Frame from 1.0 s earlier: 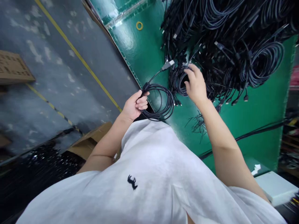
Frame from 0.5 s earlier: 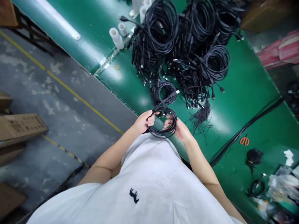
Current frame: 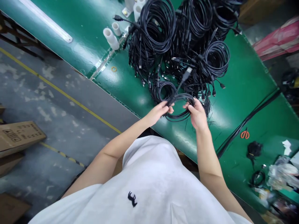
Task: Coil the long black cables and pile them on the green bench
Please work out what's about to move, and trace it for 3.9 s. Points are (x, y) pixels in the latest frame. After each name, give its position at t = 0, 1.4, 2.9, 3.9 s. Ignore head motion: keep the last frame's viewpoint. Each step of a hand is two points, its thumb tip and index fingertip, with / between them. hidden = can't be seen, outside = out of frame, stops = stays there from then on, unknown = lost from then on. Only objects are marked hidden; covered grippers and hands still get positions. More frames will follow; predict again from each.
black cable: (179, 107) (159, 91) (167, 73) (167, 73)
black cable: hidden hidden (178, 141) (164, 164)
left hand: (171, 104)/(174, 105) (149, 92)/(155, 92) (147, 138)/(146, 142) (163, 168)/(163, 167)
right hand: (188, 105)/(189, 100) (166, 134)/(162, 132) unknown

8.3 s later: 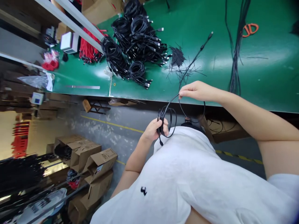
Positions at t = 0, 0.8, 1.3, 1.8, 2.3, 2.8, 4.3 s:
black cable: (167, 120) (158, 109) (171, 117) (166, 118) (146, 118) (155, 121) (163, 125)
left hand: (162, 120)/(165, 124) (163, 109)/(164, 109) (167, 111)/(167, 114) (153, 110)/(156, 114) (141, 112)/(145, 110) (141, 113)/(145, 120) (166, 133)/(169, 136)
right hand: (179, 94)/(180, 99) (187, 119)/(190, 125) (170, 109)/(170, 109) (172, 103)/(172, 106) (189, 116)/(191, 118) (192, 92)/(193, 94) (165, 126)/(158, 120)

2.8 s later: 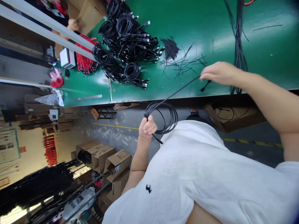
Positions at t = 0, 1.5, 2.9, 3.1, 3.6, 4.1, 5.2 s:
black cable: (162, 118) (172, 121) (170, 125) (169, 121) (166, 112) (164, 110) (180, 116)
left hand: (147, 113)/(152, 119) (177, 129)/(180, 131) (166, 120)/(166, 127) (163, 115)/(163, 123) (155, 104)/(161, 112) (167, 106)/(168, 114) (189, 121)/(189, 124)
right hand: (199, 79)/(200, 82) (174, 122)/(166, 116) (166, 114)/(162, 116) (165, 114)/(165, 114) (171, 106)/(171, 110) (178, 107)/(174, 102) (192, 117)/(184, 117)

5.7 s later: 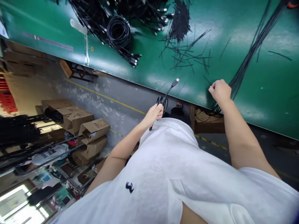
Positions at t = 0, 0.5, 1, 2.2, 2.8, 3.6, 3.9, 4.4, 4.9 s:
black cable: (162, 105) (158, 106) (151, 107) (146, 108) (145, 117) (146, 113) (137, 93) (143, 97) (151, 102)
left hand: (163, 102)/(161, 110) (164, 103)/(160, 110) (158, 103)/(162, 111) (159, 110)/(160, 110) (160, 110)/(156, 110) (157, 102)/(157, 98) (154, 93)/(149, 84) (156, 95)/(154, 90) (160, 98)/(161, 94)
right hand: (212, 88)/(212, 88) (214, 83)/(213, 82) (176, 111)/(176, 110) (156, 111)/(159, 110) (156, 111)/(159, 109) (157, 101)/(161, 100) (153, 92)/(155, 92) (152, 96)/(155, 95) (158, 98)/(161, 98)

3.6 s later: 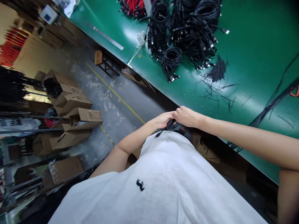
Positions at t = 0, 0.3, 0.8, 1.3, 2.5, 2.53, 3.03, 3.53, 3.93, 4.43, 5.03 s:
black cable: (172, 124) (173, 102) (174, 108) (178, 116) (190, 104) (191, 103) (189, 88) (173, 52) stops
left hand: (177, 119)/(177, 116) (176, 110)/(174, 101) (175, 112)/(174, 108) (178, 117)/(179, 114) (189, 112)/(187, 114) (190, 112)/(187, 113) (177, 99)/(177, 103) (167, 59)/(169, 62) (160, 61)/(158, 63) (185, 121)/(189, 118) (218, 104)/(225, 97)
right hand: (176, 118)/(179, 119) (176, 109)/(176, 109) (173, 112)/(175, 113) (178, 116)/(179, 117) (187, 115)/(187, 120) (186, 115)/(187, 121) (182, 97)/(179, 101) (190, 111)/(187, 112) (183, 135)/(181, 135) (187, 137)/(185, 138) (195, 164)/(190, 164)

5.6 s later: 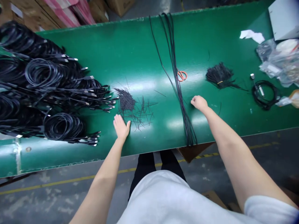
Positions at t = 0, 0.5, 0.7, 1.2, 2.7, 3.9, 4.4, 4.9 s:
pile of black twist ties: (127, 101) (129, 103) (135, 104) (139, 104) (145, 105) stops
black twist tie: (191, 101) (187, 104) (175, 102) hidden hidden hidden hidden hidden
black cable: hidden hidden hidden hidden hidden (229, 130) (170, 151) (147, 162)
left hand: (129, 122)/(119, 116) (128, 100)/(122, 95) (135, 101)/(131, 96) (154, 133)/(144, 123) (146, 109)/(139, 104) (174, 163)/(173, 165) (149, 181)/(152, 180) (115, 186)/(120, 188)
right hand: (192, 101)/(191, 102) (192, 105)/(192, 106) (181, 101)/(181, 102) (135, 92)/(136, 84) (164, 101)/(160, 96) unknown

